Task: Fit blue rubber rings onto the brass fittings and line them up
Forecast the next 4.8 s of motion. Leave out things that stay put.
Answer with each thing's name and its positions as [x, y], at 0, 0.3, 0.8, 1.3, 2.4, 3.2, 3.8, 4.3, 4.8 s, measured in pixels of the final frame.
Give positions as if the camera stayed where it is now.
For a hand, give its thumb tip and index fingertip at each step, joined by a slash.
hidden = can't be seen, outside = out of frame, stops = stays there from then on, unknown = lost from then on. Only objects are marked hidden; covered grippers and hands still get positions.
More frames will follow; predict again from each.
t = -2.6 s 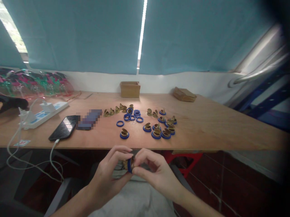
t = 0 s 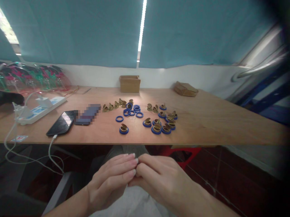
brass fitting with blue ring: hidden hidden [131, 166] [130, 169] [133, 165] [129, 158] [132, 156] [146, 129] [146, 130]
left hand: [130, 180]/[135, 174] [130, 179]/[132, 172] [129, 175]/[129, 168] [129, 176]/[131, 165] [137, 175]/[134, 158] [131, 162]/[138, 145] [131, 161]/[134, 146] [109, 117]/[109, 114] [112, 113]/[111, 109]
right hand: [131, 176]/[138, 178] [132, 175]/[137, 179] [132, 173]/[134, 177] [127, 178]/[131, 169] [134, 158]/[133, 148] [138, 152]/[136, 148] [133, 149]/[133, 151] [147, 127]/[145, 126] [125, 118]/[122, 118]

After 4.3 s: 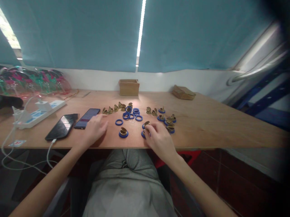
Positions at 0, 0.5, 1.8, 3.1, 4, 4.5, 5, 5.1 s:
brass fitting: [105, 111] [105, 112] [127, 168] [133, 169] [134, 177] [132, 172] [134, 175] [134, 175]
blue rubber ring: [119, 122] [119, 122] [133, 167] [133, 164] [133, 172] [132, 168] [134, 165] [134, 164]
left hand: [109, 121]/[109, 118] [111, 117]/[110, 112] [135, 177]/[137, 158] [130, 167]/[134, 160] [133, 177]/[135, 160] [131, 173]/[138, 157] [130, 171]/[135, 178] [129, 170]/[133, 179]
right hand: [146, 131]/[144, 130] [125, 121]/[122, 122] [137, 175]/[129, 161] [140, 164]/[138, 167] [136, 164]/[136, 169] [138, 173]/[136, 180] [142, 171]/[142, 179] [142, 168]/[142, 177]

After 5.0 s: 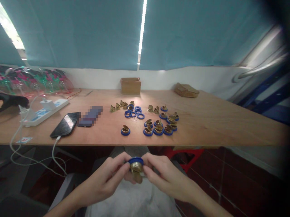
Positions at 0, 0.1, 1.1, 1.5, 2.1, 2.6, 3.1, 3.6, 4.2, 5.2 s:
brass fitting: [137, 169] [137, 169] [135, 166] [136, 167] [131, 158] [127, 158] [130, 160] [129, 162] [125, 156] [129, 163]
blue rubber ring: [136, 162] [136, 161] [136, 162] [136, 161] [130, 161] [127, 160] [129, 162] [129, 163] [125, 157] [130, 163]
thin metal wire ring: hidden hidden hidden hidden hidden hidden hidden [136, 119] [135, 126] [135, 155]
left hand: [132, 167]/[137, 174] [131, 166]/[136, 175] [130, 161]/[133, 164] [129, 161]/[132, 164] [133, 163]/[134, 150] [130, 168]/[129, 147] [131, 169]/[133, 152] [131, 171]/[133, 153] [129, 165]/[126, 145] [133, 172]/[133, 156]
right hand: [144, 167]/[144, 175] [144, 165]/[144, 173] [146, 164]/[138, 160] [143, 164]/[139, 166] [143, 163]/[137, 160] [139, 117]/[138, 115] [137, 120]/[137, 117] [135, 120]/[135, 116] [135, 119]/[136, 122] [136, 150]/[134, 150]

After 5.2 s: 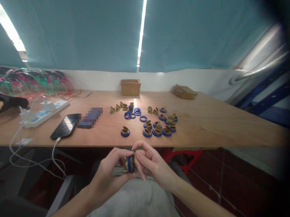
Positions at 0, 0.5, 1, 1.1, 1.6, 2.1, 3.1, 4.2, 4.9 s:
brass fitting: [129, 164] [128, 164] [128, 165] [128, 165] [128, 166] [129, 171] [131, 164] [129, 165] [136, 152]
blue rubber ring: [130, 164] [129, 165] [130, 165] [130, 165] [130, 166] [129, 172] [129, 164] [133, 164] [135, 153]
thin metal wire ring: [135, 156] [134, 157] [133, 159] [133, 159] [133, 160] [134, 161] [135, 162] hidden hidden
left hand: [133, 172]/[133, 157] [131, 171]/[132, 158] [129, 167]/[133, 158] [129, 166]/[133, 158] [127, 166]/[133, 159] [128, 168]/[132, 164] [135, 172]/[133, 158] [133, 172]/[132, 157] [129, 166]/[135, 150]
right hand: [136, 151]/[134, 151] [136, 152]/[135, 152] [135, 157]/[135, 155] [135, 157]/[135, 156] [135, 159]/[135, 158] [132, 165]/[134, 162] [138, 152]/[138, 151] [139, 160]/[138, 158] [138, 148]/[138, 152]

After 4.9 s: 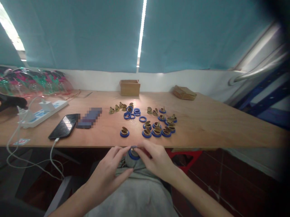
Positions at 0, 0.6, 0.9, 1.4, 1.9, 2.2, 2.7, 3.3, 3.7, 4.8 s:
brass fitting: [135, 153] [136, 128] stops
blue rubber ring: [134, 154] [136, 130] stops
brass fitting: [112, 110] [112, 110] [112, 109] [114, 127] [118, 130] [117, 129] [109, 136] [130, 156] [127, 157] [126, 153]
blue rubber ring: [130, 109] [130, 109] [130, 109] [130, 108] [130, 107] [135, 110] [142, 130] [131, 157] [134, 158] [133, 153]
left hand: [128, 167]/[134, 151] [114, 119]/[113, 117] [116, 109]/[115, 106] [116, 118]/[116, 114] [119, 126]/[121, 128] [121, 130]/[122, 132] [115, 134]/[115, 136] [130, 151]/[126, 161] [128, 149]/[128, 156] [130, 154]/[129, 148]
right hand: [137, 148]/[137, 153] [139, 126]/[136, 125] [136, 119]/[134, 120] [126, 115]/[126, 112] [129, 108]/[129, 108] [136, 114]/[137, 115] [141, 135]/[143, 137] [134, 166]/[128, 163] [133, 167]/[132, 150] [135, 161]/[129, 145]

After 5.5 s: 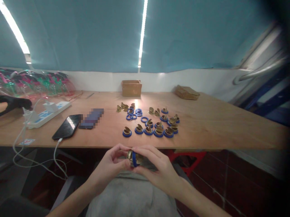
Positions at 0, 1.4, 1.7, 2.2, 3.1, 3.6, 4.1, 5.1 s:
brass fitting: [131, 159] [137, 158] [135, 158] [135, 161] [135, 164] [135, 159] [135, 157] [123, 148]
blue rubber ring: [135, 159] [136, 156] [135, 155] [135, 156] [135, 158] [135, 158] [135, 156] [123, 147]
left hand: [134, 160]/[131, 153] [134, 159]/[139, 158] [132, 157]/[139, 156] [132, 156]/[137, 157] [133, 159]/[136, 163] [132, 155]/[134, 159] [135, 163]/[136, 156] [128, 156]/[124, 138]
right hand: [134, 168]/[132, 152] [134, 166]/[133, 150] [140, 152]/[136, 156] [142, 155]/[140, 160] [141, 159]/[139, 165] [139, 160]/[132, 156] [139, 157]/[133, 152] [144, 122]/[142, 122]

